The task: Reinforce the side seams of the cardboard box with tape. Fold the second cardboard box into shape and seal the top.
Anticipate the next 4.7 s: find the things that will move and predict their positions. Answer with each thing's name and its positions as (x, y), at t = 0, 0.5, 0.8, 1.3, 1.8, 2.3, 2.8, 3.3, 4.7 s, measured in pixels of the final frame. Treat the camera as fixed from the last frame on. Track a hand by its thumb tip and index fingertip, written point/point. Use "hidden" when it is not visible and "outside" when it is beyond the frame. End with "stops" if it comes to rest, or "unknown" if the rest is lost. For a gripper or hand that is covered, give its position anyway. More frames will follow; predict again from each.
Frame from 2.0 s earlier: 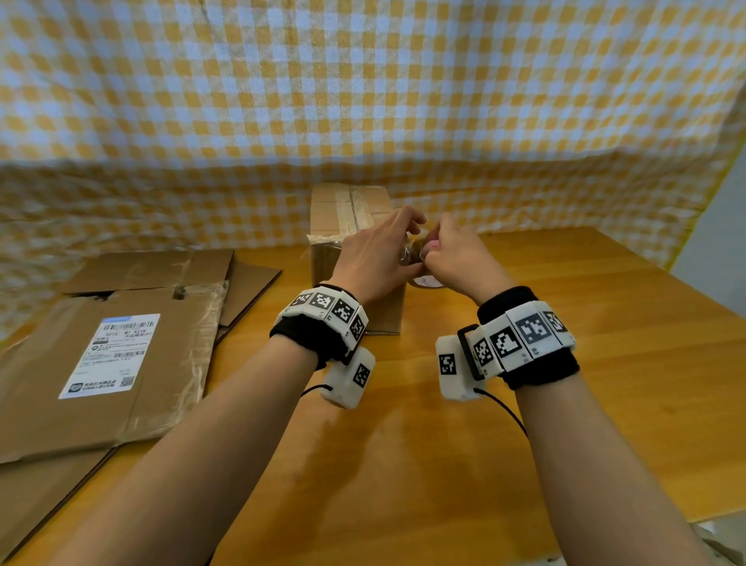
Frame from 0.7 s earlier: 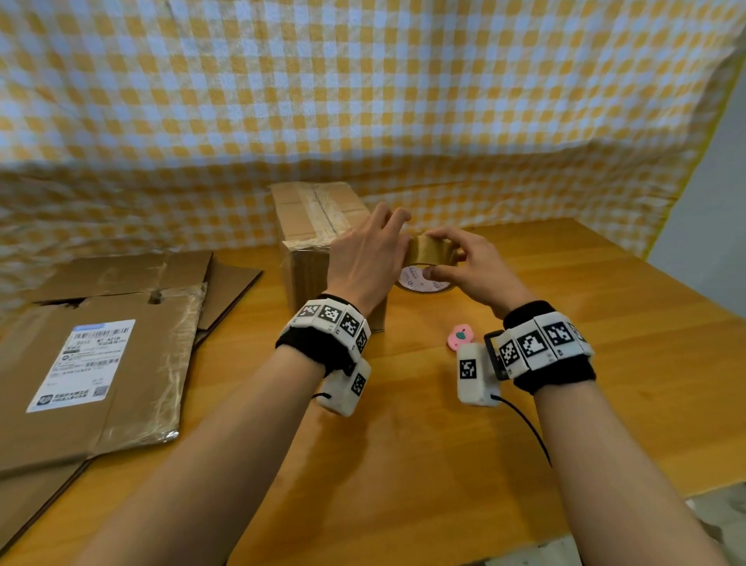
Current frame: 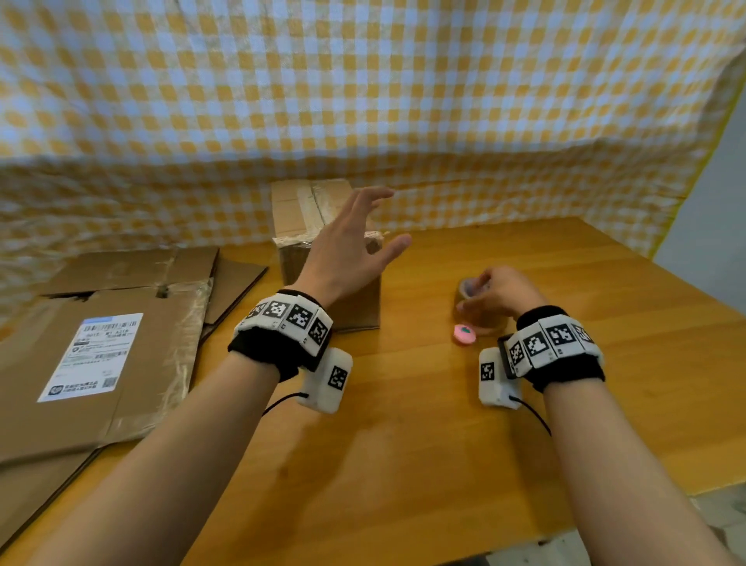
plain brown taped cardboard box: (317, 243) (319, 254) (319, 251) (329, 254) (326, 255) (336, 198) (336, 258) (331, 268) (420, 224)
roll of brown packing tape: (476, 303) (508, 306) stops
left hand: (409, 236)/(391, 195) (302, 235)/(311, 227) (309, 244)/(304, 235) (295, 237)/(310, 234) (283, 230)/(271, 221) (302, 264)/(278, 205) (284, 239)/(307, 248) (315, 239)/(294, 218) (375, 236)/(345, 193)
right hand: (456, 306)/(472, 289) (356, 226)/(337, 222) (353, 232)/(352, 228) (374, 239)/(357, 225) (393, 242)/(374, 253) (408, 210)/(386, 225) (404, 220)/(387, 249) (344, 242)/(377, 199) (440, 202)/(454, 164)

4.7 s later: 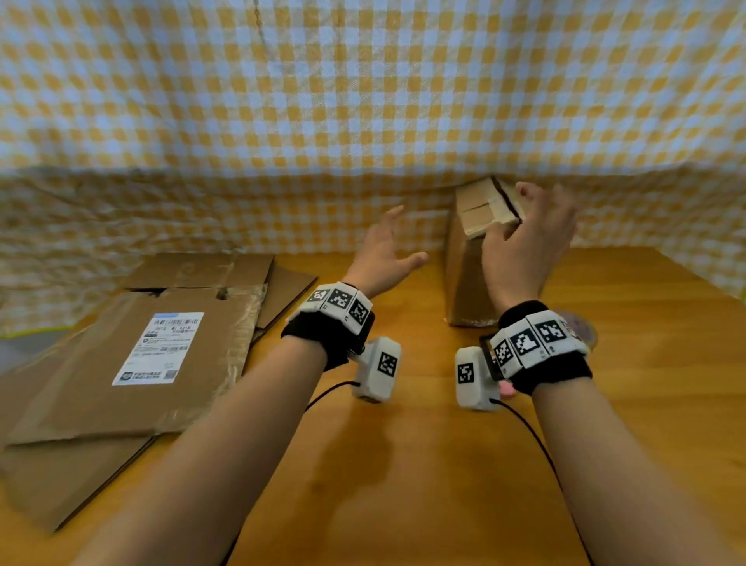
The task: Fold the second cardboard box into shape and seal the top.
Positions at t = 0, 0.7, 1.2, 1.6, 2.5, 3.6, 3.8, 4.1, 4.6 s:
plain brown taped cardboard box: (480, 254) (503, 282) stops
cardboard box with white and blue shipping label: (161, 342) (154, 335) (310, 304) (366, 344) (341, 288) (366, 285) (362, 285) (365, 282) (367, 296)
left hand: (425, 257)/(399, 212) (244, 322)/(239, 316) (385, 294)/(377, 302) (345, 312)/(331, 306) (317, 233)/(326, 200) (318, 262)/(299, 199) (293, 214)/(278, 208) (319, 249)/(300, 173) (366, 272)/(352, 241)
right hand: (498, 227)/(515, 188) (320, 297)/(329, 285) (375, 270)/(362, 290) (424, 336)/(438, 311) (421, 295)/(418, 288) (484, 214)/(438, 235) (463, 212)/(435, 231) (439, 259)/(460, 207) (444, 248)/(429, 239)

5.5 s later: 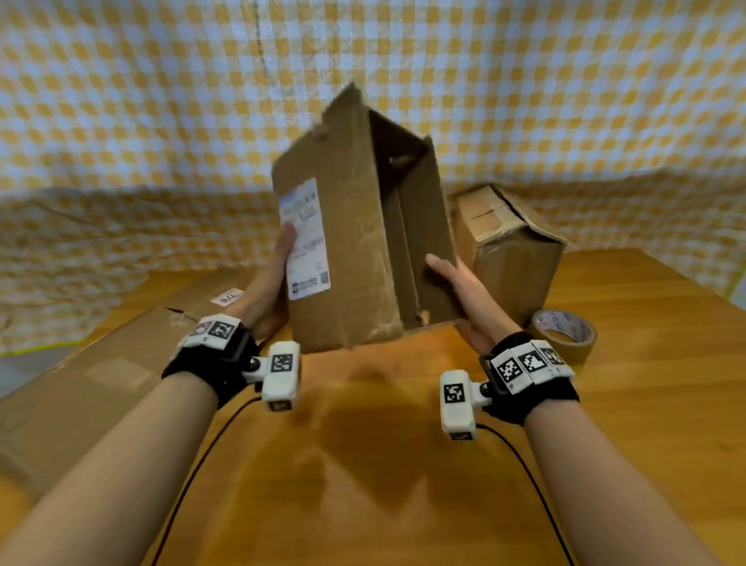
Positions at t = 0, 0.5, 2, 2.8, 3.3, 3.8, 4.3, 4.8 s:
cardboard box with white and blue shipping label: (361, 231) (376, 317) (379, 321) (372, 335) (375, 335) (376, 334) stops
left hand: (291, 228)/(322, 243) (326, 243)/(313, 236) (365, 300)/(348, 218) (360, 340)/(356, 270) (356, 323)/(341, 255) (372, 279)/(370, 261) (400, 323)/(391, 288) (399, 322)/(390, 289)
right hand: (424, 259)/(424, 255) (416, 275)/(411, 271) (457, 309)/(438, 280) (387, 289)/(383, 265) (384, 317)/(387, 287) (385, 315)/(392, 277) (399, 307)/(392, 279) (542, 332)/(542, 339)

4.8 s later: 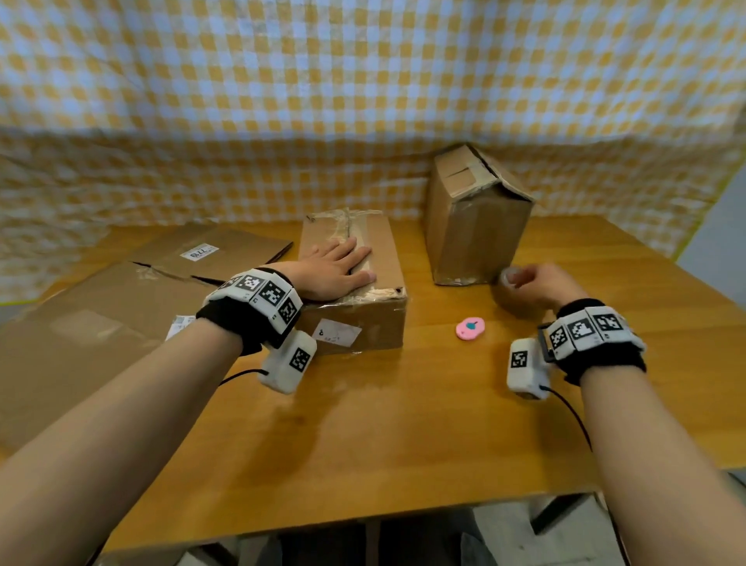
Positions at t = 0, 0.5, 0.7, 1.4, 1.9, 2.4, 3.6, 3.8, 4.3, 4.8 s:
plain brown taped cardboard box: (476, 216) (476, 216) (476, 216) (498, 222) (483, 216) (508, 219) (544, 235) stops
roll of brown packing tape: (518, 292) (483, 270) (468, 279) (483, 301) (535, 301) (517, 300) (429, 314) (426, 308) (430, 340) (412, 352)
cardboard box with white and blue shipping label: (352, 282) (324, 278) stops
left hand: (374, 274)/(366, 244) (385, 233)/(376, 201) (396, 264)/(383, 218) (463, 247)/(495, 226) (491, 210)/(498, 170) (540, 191)/(538, 172) (428, 305)/(407, 254) (426, 304)/(405, 254) (422, 321)/(419, 293) (420, 344)/(397, 304)
right hand: (508, 286)/(508, 293) (497, 275)/(487, 258) (478, 289)/(472, 267) (497, 309)/(485, 292) (548, 309)/(536, 291) (533, 312)/(517, 296) (448, 328)/(433, 310) (447, 324)/(430, 304) (441, 343)/(428, 322) (445, 363)/(431, 354)

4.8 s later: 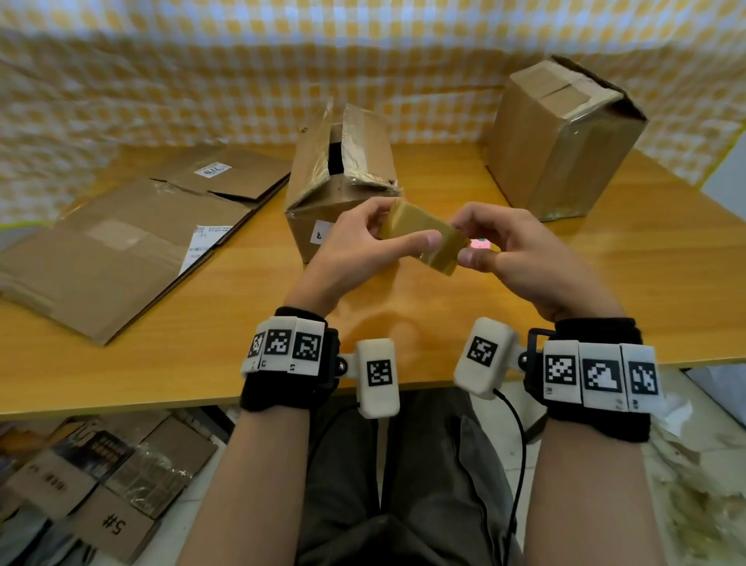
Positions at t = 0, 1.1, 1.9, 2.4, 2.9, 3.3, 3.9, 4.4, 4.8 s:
roll of brown packing tape: (424, 236) (452, 240) (447, 245) (444, 253) (447, 238) (448, 231) (457, 239) (462, 238) (464, 238)
left hand: (432, 233)/(411, 202) (440, 240)/(434, 215) (436, 248)/(449, 205) (438, 223)/(441, 215) (410, 199)/(418, 199) (397, 198)/(408, 198) (400, 198)/(410, 200) (424, 226)/(417, 197) (423, 242)/(415, 200)
right hand: (455, 255)/(442, 243) (447, 226)/(455, 230) (443, 243)/(446, 228) (436, 249)/(440, 234) (446, 239)/(454, 253) (450, 227)/(460, 246) (445, 230)/(461, 249) (462, 230)/(473, 249) (462, 228)/(470, 246)

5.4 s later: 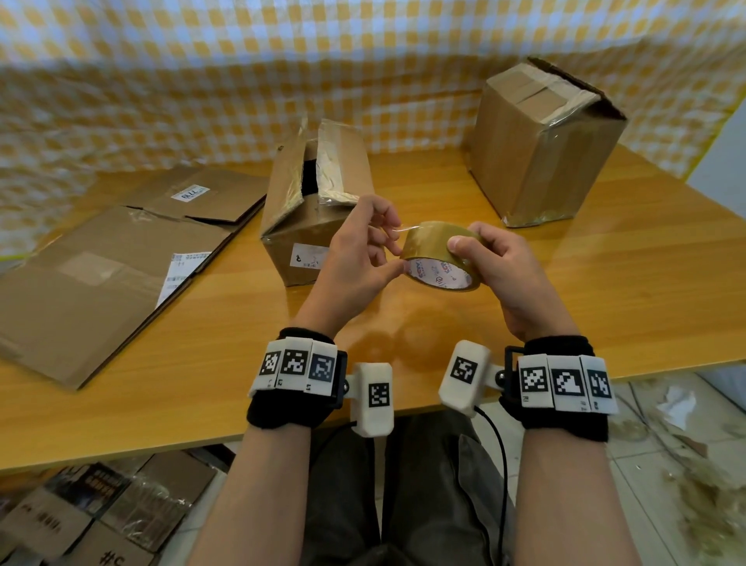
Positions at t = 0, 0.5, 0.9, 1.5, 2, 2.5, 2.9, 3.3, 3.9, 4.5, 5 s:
left hand: (411, 266)/(399, 227) (416, 259)/(407, 227) (410, 254)/(412, 225) (411, 249)/(414, 224) (412, 249)/(417, 220) (407, 249)/(420, 221) stops
right hand: (447, 238)/(458, 257) (454, 233)/(464, 255) (457, 233)/(460, 251) (455, 234)/(454, 251) (459, 233)/(459, 248) (458, 232)/(459, 249) (452, 233)/(457, 251) (459, 231)/(468, 250) (465, 235)/(475, 253) stops

